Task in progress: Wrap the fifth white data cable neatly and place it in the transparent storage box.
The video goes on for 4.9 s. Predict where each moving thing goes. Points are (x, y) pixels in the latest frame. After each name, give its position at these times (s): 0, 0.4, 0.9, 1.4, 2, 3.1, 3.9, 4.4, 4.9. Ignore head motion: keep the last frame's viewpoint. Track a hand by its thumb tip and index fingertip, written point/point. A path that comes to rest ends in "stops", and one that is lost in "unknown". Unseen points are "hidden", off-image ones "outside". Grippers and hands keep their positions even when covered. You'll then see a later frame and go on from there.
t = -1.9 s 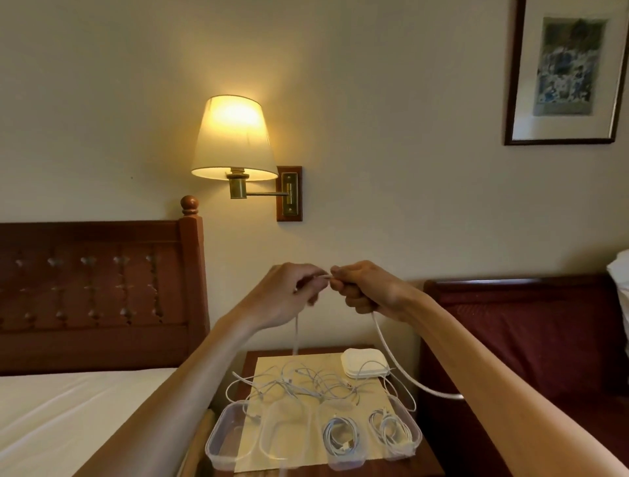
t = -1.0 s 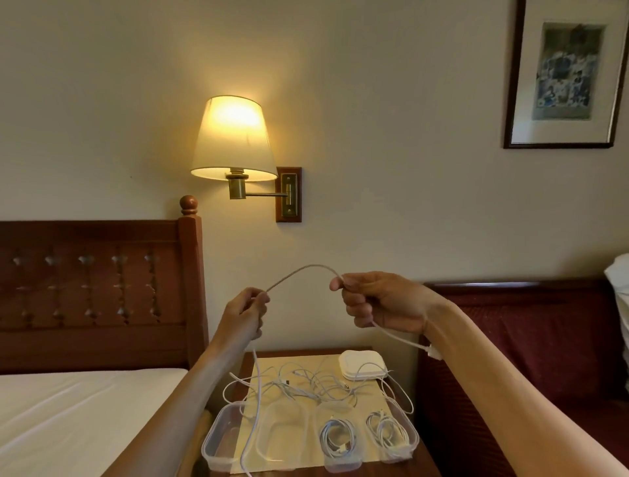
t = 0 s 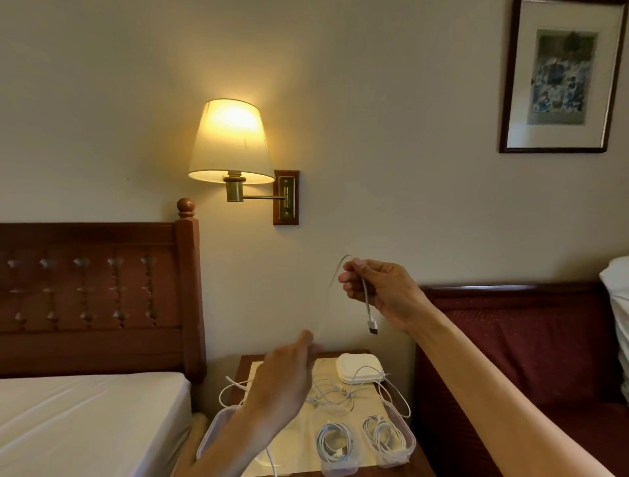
white USB data cable: (344, 259) (333, 294) (326, 295) (314, 279) (341, 268) (326, 302) (340, 269) (345, 294) (326, 304)
left hand: (321, 342)/(315, 347) (340, 279)/(332, 294) (316, 267)/(323, 287) (301, 270)/(314, 288) (311, 340)/(314, 355) (320, 262)/(335, 281) (310, 324)/(306, 350) (346, 312)/(339, 323) (322, 270)/(333, 287)
right hand: (356, 261)/(341, 270) (334, 281)/(316, 296) (337, 269)/(338, 280) (330, 256)/(328, 263) (346, 240)/(343, 249) (331, 264)/(328, 280) (352, 239)/(351, 246) (333, 264)/(324, 285) (332, 271)/(321, 286)

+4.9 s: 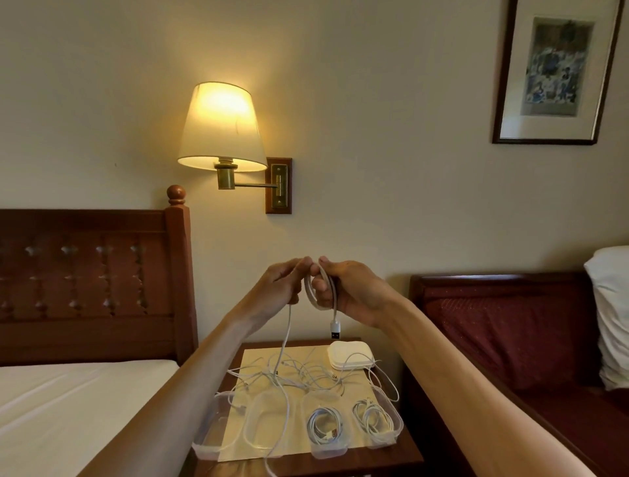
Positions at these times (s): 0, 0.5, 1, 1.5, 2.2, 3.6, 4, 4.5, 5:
white USB data cable: (316, 290) (307, 292) (337, 254) (346, 288) (319, 287) (348, 274) (325, 276) (331, 264) (334, 286)
left hand: (312, 257)/(324, 273) (304, 251)/(325, 261) (324, 319)/(320, 347) (345, 269)/(327, 288) (320, 250)/(331, 278) (352, 303)/(333, 319) (321, 247)/(311, 259) (269, 299)/(269, 320) (326, 288)/(305, 312)
right hand: (323, 257)/(311, 273) (316, 251)/(312, 261) (349, 222)/(345, 229) (327, 254)/(315, 279) (326, 255)/(326, 272) (340, 243)/(333, 266) (339, 248)/(324, 273) (352, 240)/(349, 247) (331, 256)/(324, 280)

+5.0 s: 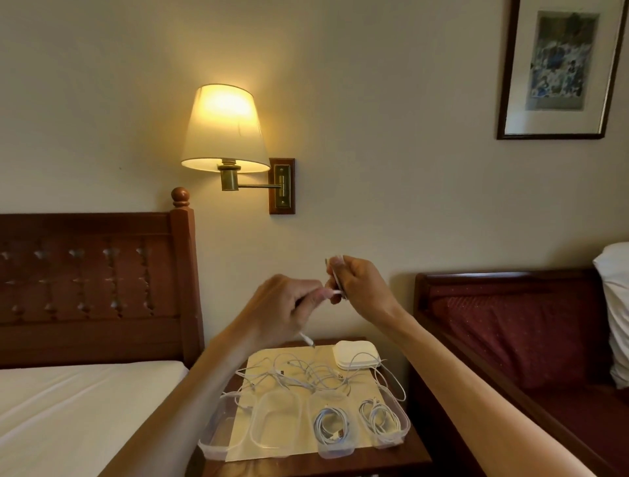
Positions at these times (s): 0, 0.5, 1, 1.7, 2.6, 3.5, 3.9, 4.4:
white USB data cable: (338, 285) (323, 291) (314, 300) (330, 281) (315, 287) (323, 268) (313, 274) (322, 267)
left hand: (330, 288)/(309, 312) (317, 261)/(324, 270) (310, 264)/(320, 290) (294, 329)/(303, 338) (320, 277)/(329, 287) (295, 303)/(332, 340) (304, 243)/(317, 271) (313, 239)/(324, 257)
right hand: (335, 255)/(328, 280) (333, 264)/(329, 286) (320, 262)/(327, 290) (342, 254)/(352, 265) (329, 259)/(325, 278) (337, 238)/(338, 257) (326, 237)/(321, 264) (332, 229)/(320, 255)

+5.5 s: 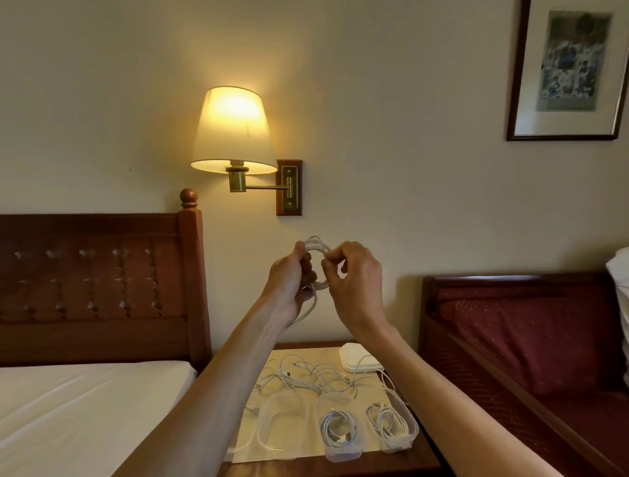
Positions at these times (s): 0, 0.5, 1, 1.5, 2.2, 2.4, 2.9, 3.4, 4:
white USB data cable: (316, 264) (317, 274) (317, 283) (322, 274) (314, 277) (310, 276) (321, 280) (321, 284) (321, 288)
left hand: (303, 244)/(314, 261) (301, 251)/(309, 270) (301, 259)/(311, 280) (305, 254)/(314, 274) (291, 260)/(301, 276) (288, 259)/(297, 275) (298, 262)/(309, 273) (298, 269)/(305, 283) (292, 268)/(323, 285)
right hand: (328, 260)/(328, 262) (335, 261)/(326, 265) (333, 268)/(332, 266) (333, 278)/(338, 267) (309, 324)/(302, 316) (330, 298)/(327, 293) (349, 293)/(341, 293) (347, 299)/(337, 300) (335, 284)/(329, 276)

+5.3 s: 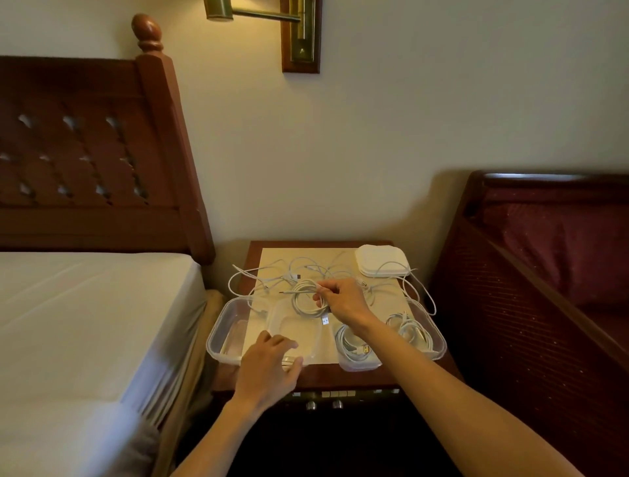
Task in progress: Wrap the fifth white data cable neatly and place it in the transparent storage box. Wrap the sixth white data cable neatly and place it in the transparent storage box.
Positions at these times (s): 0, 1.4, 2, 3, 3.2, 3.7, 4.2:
white USB data cable: (309, 298) (296, 320) (296, 320) (296, 320) (296, 320) (296, 320) hidden
white USB data cable: (329, 271) (320, 275) (322, 221) (334, 175) (332, 170) (333, 132) (353, 148)
left hand: (303, 357)/(299, 347) (313, 363)/(309, 358) (309, 233)/(311, 209) (316, 185)/(308, 152) (347, 179)/(340, 170) (318, 97)/(316, 106) (364, 144)/(342, 121)
right hand: (320, 287)/(313, 296) (307, 284)/(304, 285) (337, 220)/(333, 227) (358, 154)/(354, 155) (356, 148)/(349, 148) (373, 152)/(371, 148) (361, 112)/(353, 94)

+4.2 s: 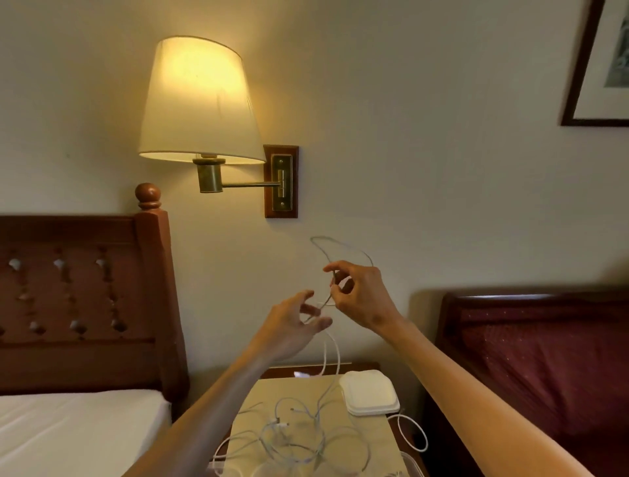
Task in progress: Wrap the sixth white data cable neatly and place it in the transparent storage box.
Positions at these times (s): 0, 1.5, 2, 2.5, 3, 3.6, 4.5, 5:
white USB data cable: (328, 295) (312, 291) (307, 282) (324, 292) (293, 277) (287, 227) (287, 252) (268, 242)
left hand: (334, 317)/(314, 286) (291, 301)/(288, 271) (279, 277)/(286, 285) (285, 315)/(278, 340) (270, 218)/(280, 218) (275, 229)/(282, 215) (275, 250)/(281, 240) (230, 208)/(236, 211)
right hand: (331, 283)/(323, 268) (352, 280)/(356, 302) (351, 295)/(356, 315) (418, 238)/(406, 252) (287, 299)/(283, 317) (295, 223)/(298, 237) (302, 259)/(294, 269) (306, 316)/(300, 326)

